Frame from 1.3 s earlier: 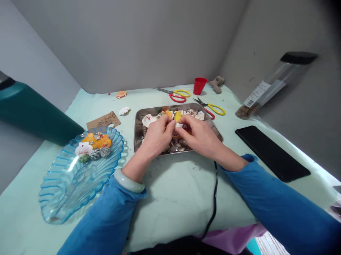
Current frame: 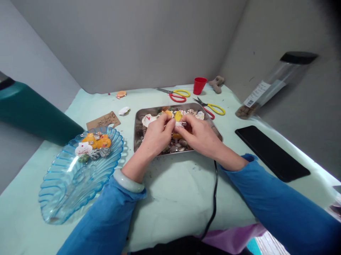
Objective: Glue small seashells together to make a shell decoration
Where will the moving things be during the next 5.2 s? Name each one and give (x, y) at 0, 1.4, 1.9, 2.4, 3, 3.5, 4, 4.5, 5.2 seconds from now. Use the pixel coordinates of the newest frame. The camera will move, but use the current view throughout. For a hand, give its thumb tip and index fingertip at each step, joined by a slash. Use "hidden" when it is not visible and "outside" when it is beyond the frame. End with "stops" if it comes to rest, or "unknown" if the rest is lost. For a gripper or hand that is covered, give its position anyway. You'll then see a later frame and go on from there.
left hand: (174, 121)/(174, 127) (177, 121)/(175, 125) (177, 123)/(174, 125) (183, 122)/(173, 126) (181, 122)/(174, 126) (179, 121)/(173, 128) (171, 118)/(171, 128) (177, 120)/(175, 127) (175, 120)/(172, 128)

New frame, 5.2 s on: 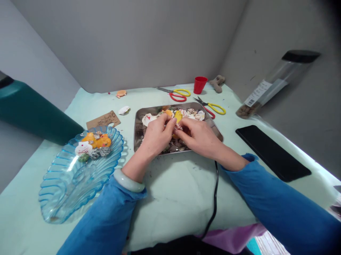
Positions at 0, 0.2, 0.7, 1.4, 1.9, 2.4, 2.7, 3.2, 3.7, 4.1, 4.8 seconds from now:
white shell with brown speckles: (178, 127) (178, 127) (179, 128) (179, 128) (178, 127) (180, 126) (179, 126) (179, 127) (180, 126) (178, 125) (177, 120)
left hand: (175, 119)/(173, 127) (175, 119)/(173, 127) (177, 121)/(173, 130) (176, 122)/(173, 131) (176, 120)/(173, 130) (178, 122)/(175, 126) (175, 118)/(173, 126) (176, 117)/(170, 130) (178, 120)/(175, 126) (175, 120)/(173, 124) (177, 121)/(175, 119)
right hand: (178, 131)/(185, 134) (178, 131)/(184, 135) (177, 131)/(184, 135) (178, 131)/(182, 135) (178, 130)/(184, 135) (179, 128)/(183, 132) (179, 130)/(184, 132) (179, 130)/(184, 132) (179, 127)/(184, 132) (177, 131)/(184, 132) (182, 122)/(183, 126)

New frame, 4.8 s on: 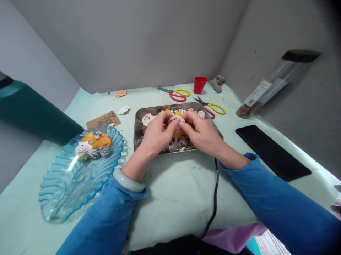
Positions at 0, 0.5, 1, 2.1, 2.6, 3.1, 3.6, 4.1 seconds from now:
white shell with brown speckles: (177, 120) (177, 121) (175, 121) (173, 127) (171, 124) stops
left hand: (177, 121)/(175, 119) (177, 123)/(178, 120) (176, 121)/(174, 120) (179, 129)/(176, 129) (176, 126)/(173, 127) (178, 129)/(175, 127) (175, 124)/(173, 124) (176, 123)/(174, 124)
right hand: (182, 122)/(183, 126) (181, 122)/(181, 119) (181, 125)/(182, 128) (184, 125)/(180, 126) (182, 124)/(180, 125) (182, 125)/(181, 127) stops

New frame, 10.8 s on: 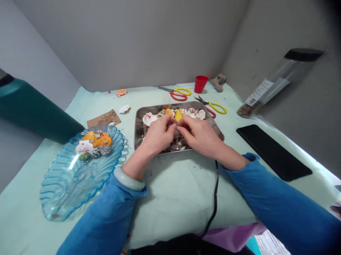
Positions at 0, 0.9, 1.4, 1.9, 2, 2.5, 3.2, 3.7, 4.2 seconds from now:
left hand: (174, 125)/(177, 126) (174, 126)/(176, 127) (174, 126)/(176, 126) (173, 125)/(176, 126) (173, 125)/(176, 125) (173, 123)/(175, 123) (172, 123)/(175, 119) (174, 124)/(176, 123) (175, 124)/(175, 124)

